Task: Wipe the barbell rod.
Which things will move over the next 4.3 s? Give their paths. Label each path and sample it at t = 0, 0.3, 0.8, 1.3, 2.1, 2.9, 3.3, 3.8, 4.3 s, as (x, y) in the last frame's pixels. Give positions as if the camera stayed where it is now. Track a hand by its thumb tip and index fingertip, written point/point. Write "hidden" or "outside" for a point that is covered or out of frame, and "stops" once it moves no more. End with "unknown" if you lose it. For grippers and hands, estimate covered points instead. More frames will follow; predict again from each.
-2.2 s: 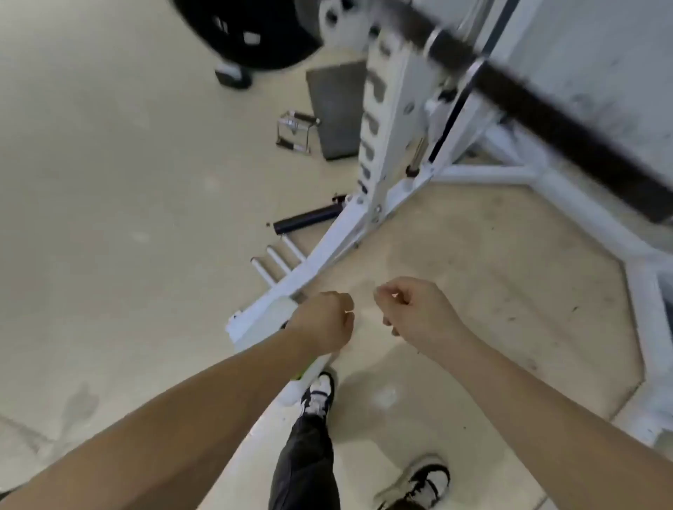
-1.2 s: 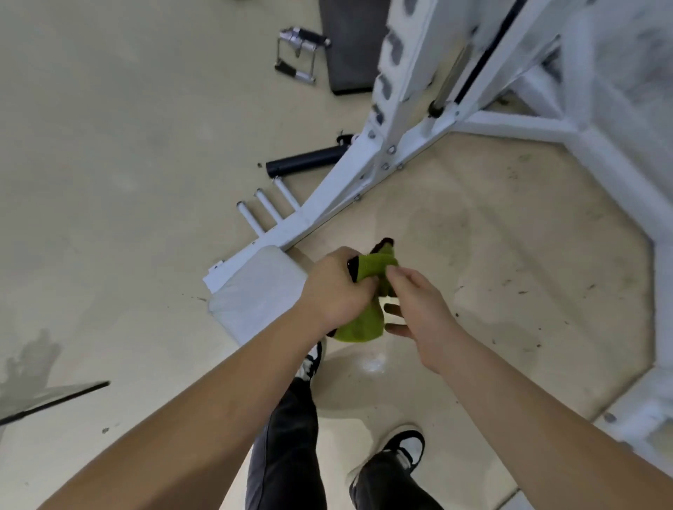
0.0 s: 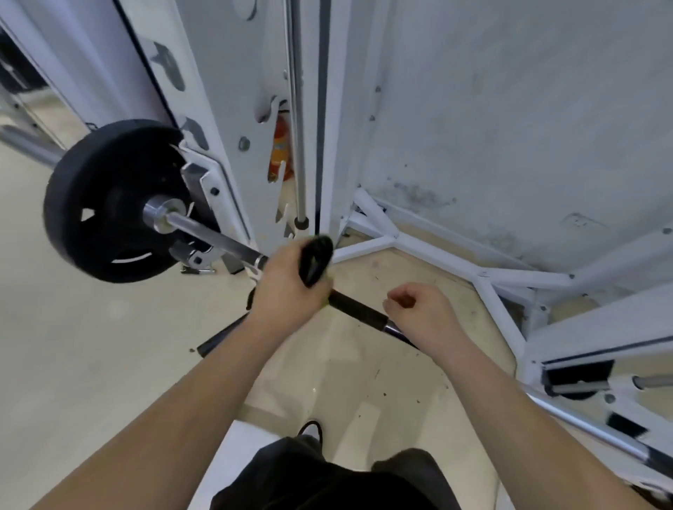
green and black towel: (311, 267) (318, 269) (283, 280) (193, 220) (176, 207) (214, 243) (246, 250) (286, 269) (212, 253)
left hand: (332, 273)/(316, 245) (313, 278)/(305, 263) (265, 274)/(271, 256) (214, 247)/(210, 231) (180, 250)/(187, 235) (252, 272)/(265, 252) (278, 284)/(288, 260) (289, 310)/(298, 274) (228, 262)/(211, 261)
right hand: (388, 300)/(384, 296) (370, 291)/(369, 289) (324, 260)/(328, 276) (255, 261)/(271, 265) (262, 261)/(270, 264) (292, 277)/(309, 280) (307, 284)/(318, 289) (319, 287)/(322, 290) (309, 284)/(316, 286)

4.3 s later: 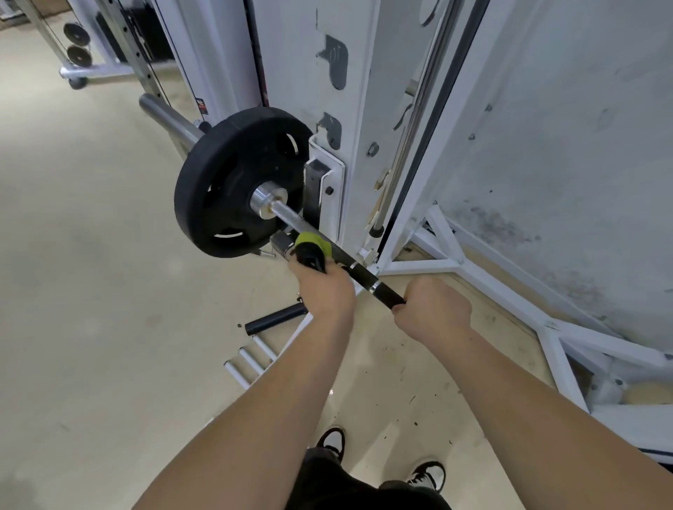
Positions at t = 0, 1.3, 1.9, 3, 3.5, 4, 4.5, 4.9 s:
green and black towel: (312, 250) (410, 367) (419, 299) (405, 298) (453, 339) (305, 280) (377, 308) (393, 340)
left hand: (326, 263)/(308, 258) (406, 348)/(413, 333) (411, 329)/(434, 323) (433, 341)/(436, 319) (454, 380)/(473, 361) (332, 289)/(323, 285) (373, 307)/(373, 292) (374, 316)/(375, 307)
right hand: (402, 305)/(411, 310) (401, 305)/(408, 320) (454, 346)/(462, 356) (504, 375)/(498, 365) (530, 374)/(509, 371) (432, 329)/(435, 329) (430, 324)/(429, 323) (430, 324)/(429, 321)

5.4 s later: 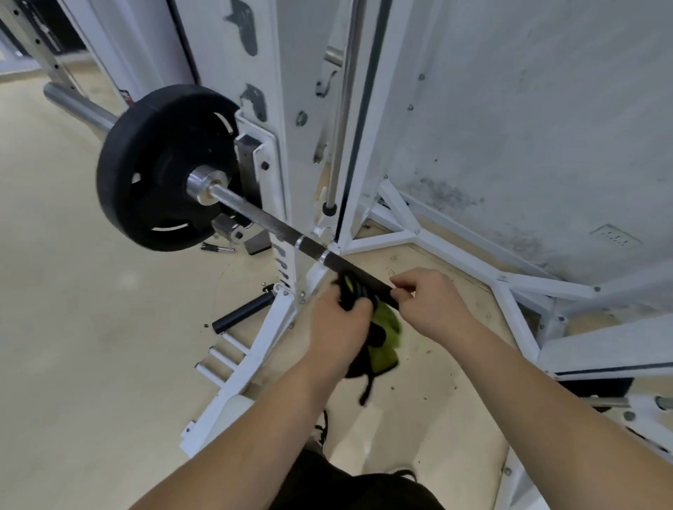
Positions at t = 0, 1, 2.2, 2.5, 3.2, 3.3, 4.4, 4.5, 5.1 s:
green and black towel: (375, 331) (550, 382) (643, 434) (658, 448) (484, 344) (431, 329) (495, 371) (516, 406) (445, 272)
left hand: (363, 298)/(362, 294) (539, 402)/(552, 381) (614, 458)/(644, 447) (636, 473)/(663, 465) (461, 383)/(464, 357) (415, 367)/(406, 341) (506, 395)/(505, 379) (509, 398)/(504, 382) (459, 326)/(457, 314)
right hand: (403, 290)/(395, 282) (618, 432)/(608, 405) outside outside (545, 380)/(537, 375) (543, 372)/(536, 370) (558, 384)/(549, 373) (567, 387)/(557, 377) (541, 362)/(526, 343)

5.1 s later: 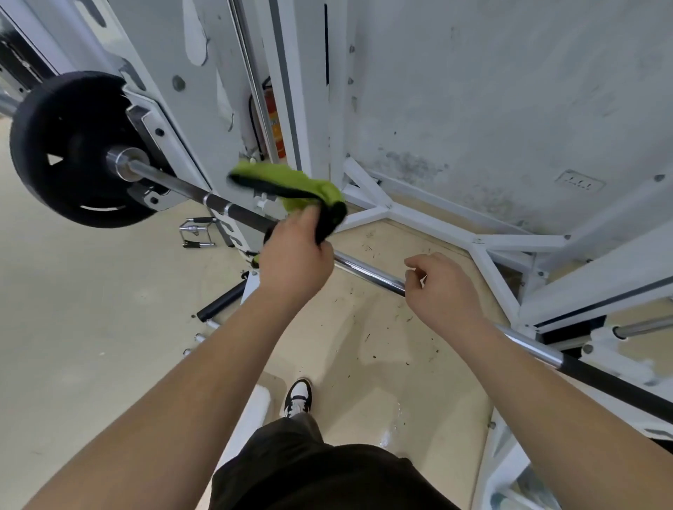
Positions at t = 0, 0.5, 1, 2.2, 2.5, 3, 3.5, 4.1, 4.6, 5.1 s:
green and black towel: (297, 193) (353, 245) (454, 313) (571, 358) (639, 385) (663, 392) (639, 390) (580, 378) outside outside
left hand: (320, 242)/(317, 232) (355, 256)/(341, 250) (489, 318)/(464, 305) (563, 379)/(550, 345) (646, 403)/(616, 375) outside/(650, 406) (592, 406)/(619, 376) (604, 397)/(620, 375) outside outside
right hand: (412, 272)/(405, 259) (428, 275)/(422, 269) (544, 336)/(531, 312) (643, 400)/(637, 373) outside outside outside outside outside outside

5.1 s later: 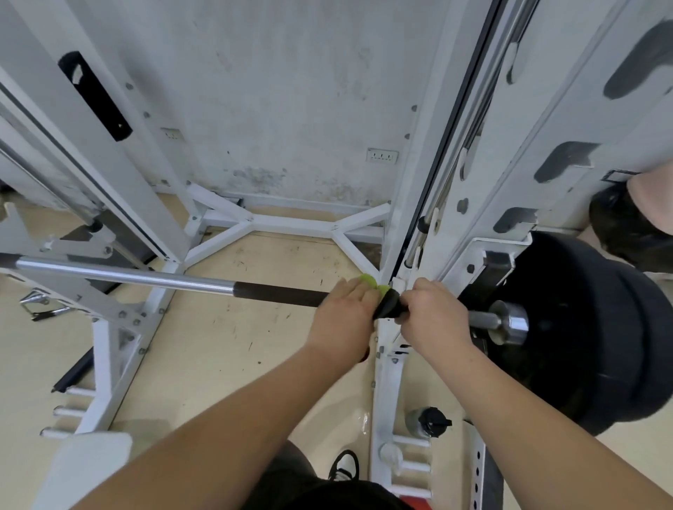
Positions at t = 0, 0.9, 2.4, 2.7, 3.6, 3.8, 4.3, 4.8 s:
green and black towel: (379, 298) (367, 298) (278, 322) (356, 334) (345, 324) (380, 353) (373, 298) (434, 307)
left hand: (346, 324)/(366, 297) (320, 318)/(359, 280) (273, 316)/(263, 313) (337, 330)/(330, 318) (353, 323)/(342, 312) (362, 314)/(358, 312) (384, 317)/(384, 307) (404, 363)/(414, 324)
right hand: (404, 310)/(404, 309) (406, 307)/(400, 304) (384, 305)/(390, 303) (383, 306)/(391, 301) (386, 305)/(391, 301) (410, 308)/(407, 302) (571, 314)/(591, 279) (591, 311)/(611, 280)

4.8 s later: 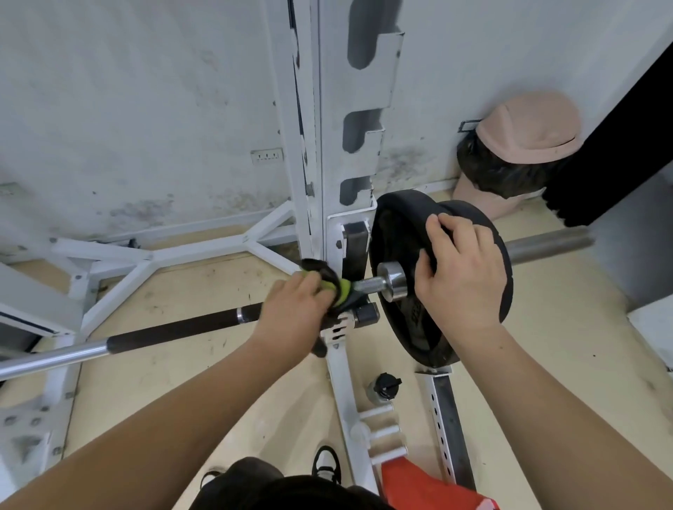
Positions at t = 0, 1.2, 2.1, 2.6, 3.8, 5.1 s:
green and black towel: (324, 289) (299, 297) (318, 299) (319, 290) stops
left hand: (312, 351)/(309, 312) (338, 317)/(350, 298) (306, 343)/(317, 308) (346, 303)/(355, 287) (368, 296)/(375, 279) (375, 297)/(382, 286)
right hand: (434, 250)/(440, 219) (434, 250)/(441, 220) (395, 260)/(394, 237) (432, 244)/(433, 214) (432, 249)/(434, 220) (434, 251)/(435, 220)

